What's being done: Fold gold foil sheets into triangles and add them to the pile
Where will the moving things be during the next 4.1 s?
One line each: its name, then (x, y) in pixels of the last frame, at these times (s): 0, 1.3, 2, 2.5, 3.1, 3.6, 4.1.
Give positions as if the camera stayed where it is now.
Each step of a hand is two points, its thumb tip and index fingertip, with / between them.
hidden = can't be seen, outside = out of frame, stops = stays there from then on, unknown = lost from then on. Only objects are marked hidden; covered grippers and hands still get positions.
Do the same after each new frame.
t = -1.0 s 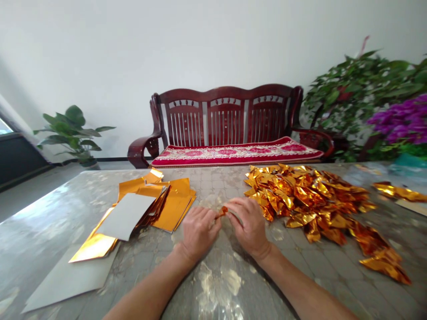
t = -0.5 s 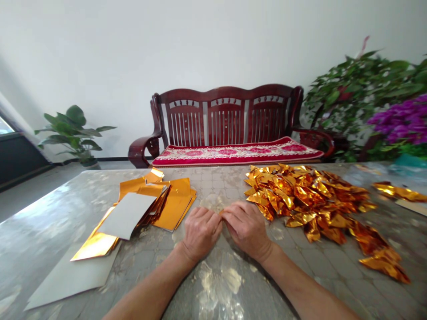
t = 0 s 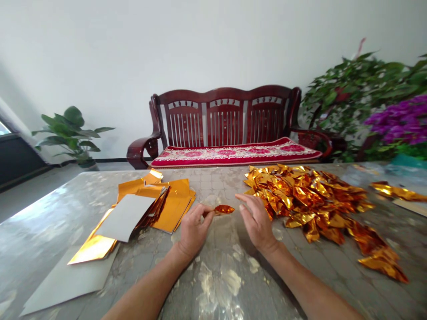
folded gold foil triangle: (223, 210) (222, 216) (222, 218) (221, 221) (220, 218) (218, 212) (220, 208)
left hand: (212, 212)/(212, 216) (216, 213)/(220, 212) (222, 212)/(220, 216) (221, 214)/(221, 221) (218, 211)/(219, 219) (213, 205)/(215, 210) (216, 205)/(217, 214)
right hand: (241, 205)/(234, 196) (230, 214)/(221, 211) (225, 214)/(219, 215) (223, 215)/(222, 225) (223, 213)/(219, 219) (230, 209)/(223, 204) (235, 212)/(226, 209)

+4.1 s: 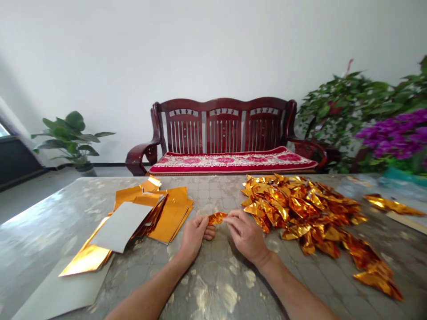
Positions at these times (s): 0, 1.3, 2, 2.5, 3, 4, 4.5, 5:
folded gold foil triangle: (217, 219) (280, 205) hidden hidden hidden hidden hidden hidden
gold foil sheet with gray backing: (122, 226) (122, 226) (122, 226) (122, 226) (112, 226) (128, 229) (131, 227) (150, 223)
left hand: (213, 215)/(214, 224) (213, 219)/(212, 215) (210, 219)/(211, 215) (190, 204)/(193, 200) (154, 202)/(155, 199) (134, 214)/(128, 214) (127, 215)/(128, 216) (153, 210)/(153, 214)
right hand: (232, 223)/(223, 220) (276, 199)/(273, 198) (249, 217)/(238, 218) (233, 227)/(227, 231) (233, 226)/(226, 230) (234, 226)/(226, 229) stops

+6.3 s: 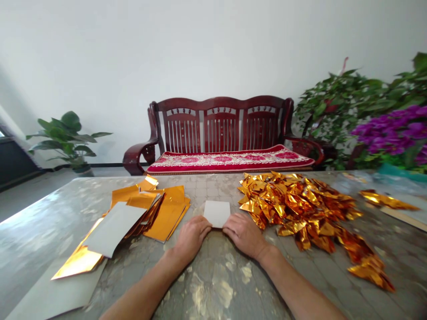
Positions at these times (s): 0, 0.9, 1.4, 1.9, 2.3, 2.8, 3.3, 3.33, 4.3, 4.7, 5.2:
left hand: (210, 227)/(213, 232) (208, 224)/(201, 229) (207, 224)/(201, 228) (208, 224)/(200, 229) (209, 224)/(200, 227) (208, 225)/(201, 225) (215, 233)/(219, 232) (214, 234)/(218, 233) (205, 240)/(208, 238) (212, 247)/(214, 249) (218, 238)/(222, 230)
right hand: (224, 228)/(226, 232) (229, 226)/(232, 230) (230, 224)/(232, 229) (229, 223)/(233, 229) (228, 223)/(233, 229) (228, 223)/(233, 228) (228, 223)/(228, 222) (227, 223)/(227, 223) (232, 226)/(231, 231) (235, 220)/(234, 224) (231, 220)/(230, 212)

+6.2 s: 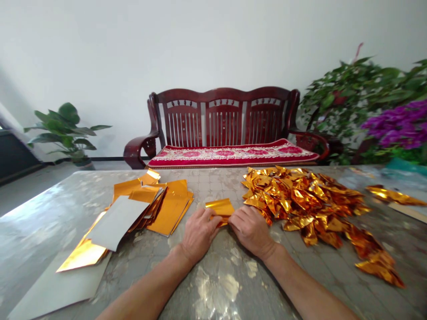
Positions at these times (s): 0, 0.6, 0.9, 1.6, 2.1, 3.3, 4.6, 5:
gold foil sheet with gray backing: (220, 211) (220, 212) (220, 212) (220, 213) (220, 212) (217, 212) (215, 230) (222, 214)
left hand: (220, 225)/(222, 222) (218, 223)/(216, 229) (215, 221)/(214, 225) (214, 221)/(212, 220) (215, 222)/(217, 221) (214, 238)/(216, 236) (215, 218)/(216, 214) (212, 216)/(216, 214)
right hand: (230, 219)/(231, 224) (230, 221)/(229, 225) (230, 219)/(229, 220) (231, 219)/(232, 220) (231, 219)/(232, 218) (240, 211)/(239, 208) (226, 224)/(227, 227) (235, 216)/(232, 218)

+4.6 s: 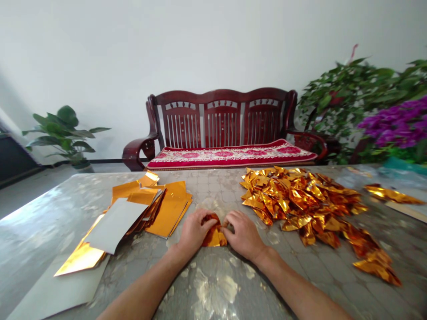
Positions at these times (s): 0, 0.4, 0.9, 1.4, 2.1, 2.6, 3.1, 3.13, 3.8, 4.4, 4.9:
gold foil sheet with gray backing: (213, 231) (221, 215) (221, 216) (221, 216) (221, 216) (220, 217) (221, 216) (221, 216) (220, 216) (220, 223) (221, 233)
left hand: (213, 219)/(214, 215) (210, 217)/(214, 215) (216, 223)/(218, 222) (217, 227)/(215, 231) (212, 221)/(209, 228) (212, 219)/(206, 225) (215, 222)/(215, 221) (216, 224)/(217, 224) (217, 236)/(218, 236) (211, 222)/(215, 219) (212, 223)/(221, 220)
right hand: (225, 225)/(226, 228) (233, 217)/(231, 219) (227, 221)/(230, 226) (227, 226)/(229, 230) (228, 221)/(228, 224) (229, 220)/(229, 220) (230, 220)/(229, 215) (230, 220)/(229, 215) (230, 220)/(230, 212) (229, 233)/(227, 237) (233, 224)/(223, 226)

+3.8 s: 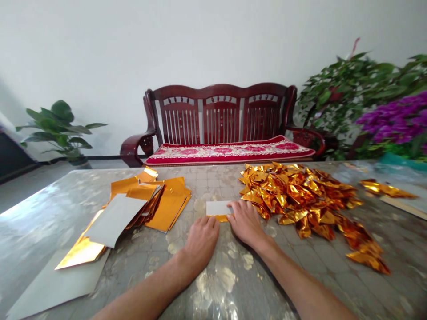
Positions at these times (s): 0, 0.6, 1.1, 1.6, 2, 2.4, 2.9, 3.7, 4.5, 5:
gold foil sheet with gray backing: (219, 211) (218, 217) (220, 227) (219, 228) (220, 223) (221, 223) (222, 222) (222, 216) stops
left hand: (216, 230)/(217, 230) (210, 217)/(214, 214) (211, 217)/(219, 214) (210, 218)/(218, 214) (210, 227)/(219, 234) (219, 232)/(219, 231) (217, 236)/(217, 225) (215, 216)/(213, 222) (209, 211)/(205, 216) (207, 211)/(205, 215)
right hand: (229, 214)/(229, 206) (228, 227)/(225, 231) (232, 219)/(222, 221) (229, 219)/(219, 221) (227, 220)/(223, 220) (228, 220)/(225, 220) (226, 229)/(227, 223) (230, 210)/(231, 215) stops

